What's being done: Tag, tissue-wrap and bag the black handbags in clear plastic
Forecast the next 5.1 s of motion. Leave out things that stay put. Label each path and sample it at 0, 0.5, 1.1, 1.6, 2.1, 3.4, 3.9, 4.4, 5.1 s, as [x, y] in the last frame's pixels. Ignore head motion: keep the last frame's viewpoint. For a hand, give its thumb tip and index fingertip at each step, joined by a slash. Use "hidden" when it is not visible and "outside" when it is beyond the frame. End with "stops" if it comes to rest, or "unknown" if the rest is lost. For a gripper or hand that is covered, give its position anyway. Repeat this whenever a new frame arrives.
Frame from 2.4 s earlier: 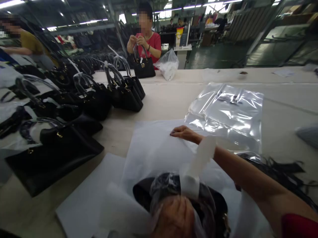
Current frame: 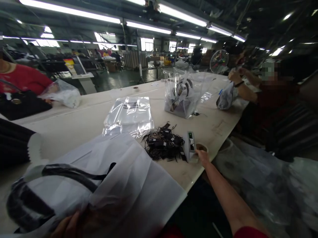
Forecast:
black handbag with wrapped handles: hidden hidden [107, 193] [112, 186] [113, 185] [79, 199] [78, 194] [78, 194] [74, 186]
white tissue sheet: hidden hidden [124, 194] [123, 190] [123, 190] [102, 199] [106, 192] [105, 190] [88, 195]
black hang tag with string: hidden hidden hidden hidden hidden hidden hidden [157, 149] [149, 177]
right hand: [195, 148]/[195, 150] [198, 159]/[197, 161] [162, 200]/[163, 200] [68, 218]/[79, 223] [73, 210]/[80, 222] [134, 204]/[133, 206] [155, 155]/[153, 153] [156, 152]/[154, 147] [152, 183]/[145, 173]

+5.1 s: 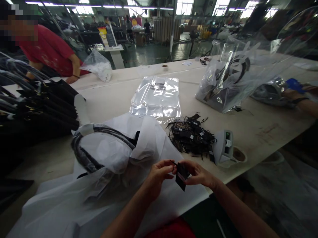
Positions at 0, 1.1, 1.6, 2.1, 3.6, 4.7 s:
black handbag with wrapped handles: [112, 165] [112, 165] [112, 165] [112, 165] [100, 173] [108, 170]
black hang tag with string: [181, 176] [157, 184] [159, 190] [158, 203] [116, 188] [123, 220]
left hand: [174, 166]/[175, 164] [156, 169]/[154, 172] [151, 171]/[150, 173] [91, 182]/[85, 172] [88, 185]/[96, 179] [103, 223]/[103, 224]
right hand: [186, 184]/[176, 168] [162, 191]/[156, 191] [159, 185]/[156, 188] [145, 188]/[147, 189] [97, 181]/[106, 180] [119, 229]/[118, 216]

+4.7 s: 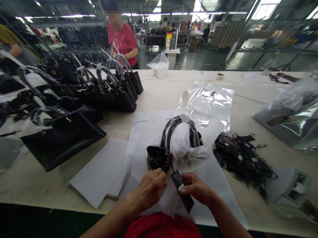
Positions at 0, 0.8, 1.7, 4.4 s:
black hang tag with string: [183, 191] [170, 163] [161, 204] hidden
left hand: [162, 184]/[163, 185] [169, 192]/[171, 179] [157, 225]/[156, 229] [147, 145]/[147, 145]
right hand: [182, 195]/[176, 186] [171, 166]/[166, 168] [173, 165]/[173, 161] unknown

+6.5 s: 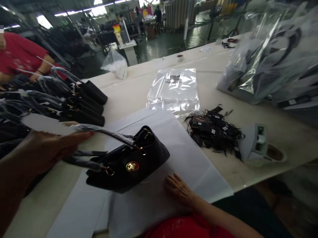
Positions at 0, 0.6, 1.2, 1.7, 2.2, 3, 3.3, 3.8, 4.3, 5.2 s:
white tissue sheet: [161, 182] [161, 182] [161, 182] [161, 182] [164, 171] [160, 175] [161, 175] [160, 176] [161, 176] [160, 184]
right hand: [171, 190]/[163, 186] [170, 189]/[164, 185] [274, 167]/[272, 160] [272, 168]/[274, 170] [180, 214]/[172, 205] [180, 216]/[172, 213] [178, 216]/[170, 204] [175, 207]/[171, 205] [172, 209]/[166, 196] [169, 195]/[173, 198]

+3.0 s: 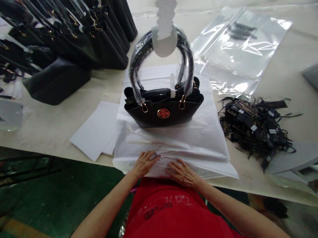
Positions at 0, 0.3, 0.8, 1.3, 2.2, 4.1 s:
white tissue sheet: [169, 140] [170, 141] [169, 141] [170, 141] [176, 149] hidden
left hand: [150, 160]/[159, 157] [155, 180]/[158, 170] [157, 172]/[159, 169] [158, 163]/[159, 166] [153, 163]/[162, 157] unknown
right hand: [172, 178]/[166, 172] [170, 177]/[166, 166] [170, 169]/[167, 166] [169, 171]/[166, 158] [176, 162]/[178, 166] [183, 71]/[174, 69]

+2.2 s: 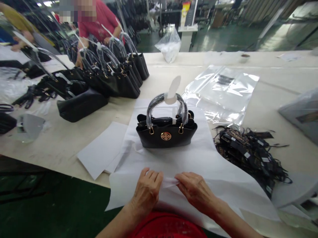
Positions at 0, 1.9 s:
right hand: [177, 180]/[178, 185] [182, 108]/[175, 105]

